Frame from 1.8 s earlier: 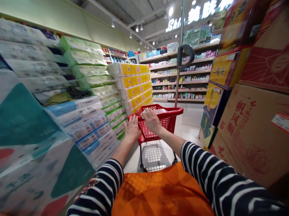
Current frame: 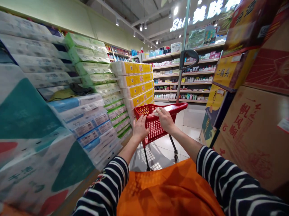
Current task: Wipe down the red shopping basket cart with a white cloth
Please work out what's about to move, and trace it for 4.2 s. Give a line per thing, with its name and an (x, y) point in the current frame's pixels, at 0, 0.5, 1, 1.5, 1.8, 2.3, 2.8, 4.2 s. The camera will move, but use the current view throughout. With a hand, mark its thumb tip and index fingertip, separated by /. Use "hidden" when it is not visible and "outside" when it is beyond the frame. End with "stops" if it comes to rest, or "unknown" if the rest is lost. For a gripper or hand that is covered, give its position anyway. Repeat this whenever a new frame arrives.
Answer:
red shopping basket cart: (156, 124) (159, 125) (157, 128) (152, 125) (148, 126) (148, 128) (149, 128) (145, 130)
white cloth: (156, 112) (163, 113) (164, 113) (176, 112) (173, 117) (175, 115) (174, 114) (145, 126)
left hand: (148, 127)/(146, 116) (156, 125)/(156, 116) (157, 122)/(155, 118) (166, 126)/(164, 118) (163, 129)/(161, 119) (160, 133)/(158, 121) (151, 136)/(150, 125) (131, 143)/(130, 132)
right hand: (158, 116)/(154, 111) (167, 116)/(162, 110) (168, 114)/(164, 109) (180, 114)/(173, 110) (177, 119)/(171, 115) (176, 116)/(173, 114) (173, 116)/(171, 113) (147, 127)/(145, 125)

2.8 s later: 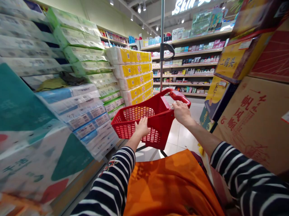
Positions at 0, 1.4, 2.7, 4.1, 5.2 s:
red shopping basket cart: (147, 121) (142, 122) (142, 121) (143, 116) (145, 118)
white cloth: (173, 106) (143, 119) (128, 122) (124, 124) (131, 134)
left hand: (149, 129)/(148, 117) (129, 135)/(128, 124) (114, 138)/(113, 128) (120, 144)/(118, 133) (127, 150)/(124, 138)
right hand: (172, 109)/(170, 106) (144, 120)/(143, 117) (131, 125)/(126, 122) (128, 127)/(122, 125) (134, 138)/(130, 137)

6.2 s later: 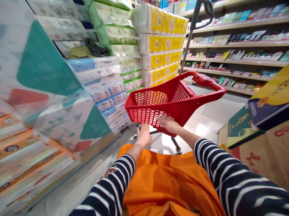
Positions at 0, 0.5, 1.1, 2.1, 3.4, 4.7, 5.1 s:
red shopping basket cart: (163, 106) (162, 108) (162, 107) (162, 106) (161, 107) (171, 106) (173, 105)
white cloth: (159, 119) (171, 118) (178, 113) (182, 109) (183, 93) (177, 104) (167, 111)
left hand: (150, 136)/(149, 124) (155, 134)/(155, 122) (161, 132)/(160, 120) (162, 122)/(161, 110) (146, 114)/(145, 105) (156, 124)/(154, 112) (159, 130)/(158, 116)
right hand: (162, 124)/(157, 121) (174, 123)/(169, 120) (182, 117)/(176, 114) (186, 115)/(180, 112) (185, 99)/(180, 94) (179, 106)/(178, 107) (170, 114)/(166, 113)

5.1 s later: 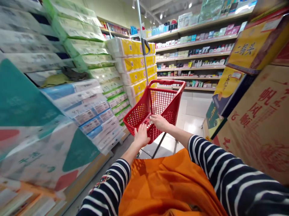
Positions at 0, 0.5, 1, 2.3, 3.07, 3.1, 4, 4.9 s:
white cloth: (151, 119) (155, 122) (160, 123) (157, 124) (141, 123) (141, 123) (147, 124) (147, 130)
left hand: (147, 138)/(144, 125) (144, 137)/(144, 125) (146, 136)/(146, 124) (144, 137)/(143, 124) (139, 136)/(141, 124) (139, 136)/(140, 124) (138, 136)/(139, 125) (147, 148)/(145, 136)
right hand: (154, 121)/(150, 121) (154, 125)/(153, 125) (159, 125)/(158, 124) (159, 128)/(154, 123) (143, 128)/(139, 124) (144, 128)/(140, 124) (149, 128)/(144, 124) (152, 137)/(147, 135)

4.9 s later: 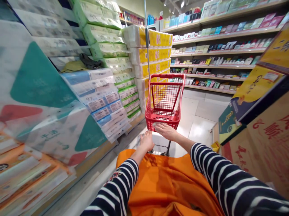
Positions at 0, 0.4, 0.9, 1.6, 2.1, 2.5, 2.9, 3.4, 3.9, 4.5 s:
red shopping basket cart: (164, 107) (165, 106) (164, 106) (164, 106) (164, 107) (163, 107) (162, 107) (163, 107) (169, 108) (172, 109)
white cloth: (155, 125) (160, 125) (164, 126) (152, 124) (146, 121) (146, 125) (147, 126) (169, 121) (170, 122) (174, 124)
left hand: (152, 143)/(152, 131) (155, 145)/(155, 133) (157, 144)/(156, 131) (152, 142)/(152, 130) (149, 139)/(148, 128) (146, 138)/(145, 127) (144, 129)/(144, 119) (150, 130)/(153, 119) (160, 130)/(165, 122) (168, 135)/(172, 124)
right hand: (159, 133)/(154, 130) (166, 133)/(159, 131) (171, 133)/(164, 132) (157, 131)/(152, 129) (149, 129)/(145, 126) (149, 131)/(145, 128) (152, 131)/(146, 129) (174, 125)/(168, 120) (175, 127)/(170, 120) (178, 128)/(173, 121)

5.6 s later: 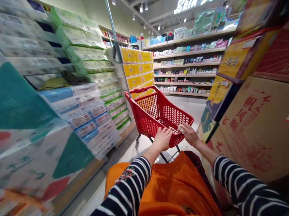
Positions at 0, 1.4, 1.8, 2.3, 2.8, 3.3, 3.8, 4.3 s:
red shopping basket cart: (159, 117) (151, 119) (147, 120) (146, 120) (146, 121) stops
white cloth: (181, 128) (176, 127) (176, 124) (162, 121) (168, 121) (152, 120) (139, 119) (118, 115)
left hand: (170, 142)/(173, 131) (146, 130)/(149, 119) (136, 127)/(138, 115) (136, 128)/(137, 116) (131, 128)/(132, 116) (130, 130)/(131, 117) (122, 128)/(123, 115) (115, 123)/(116, 112)
right hand: (184, 131)/(179, 126) (178, 130)/(174, 124) (178, 126)/(174, 122) (164, 123)/(161, 119) (170, 123)/(168, 118) (154, 123)/(151, 116) (143, 122)/(139, 116) (122, 118)/(119, 113)

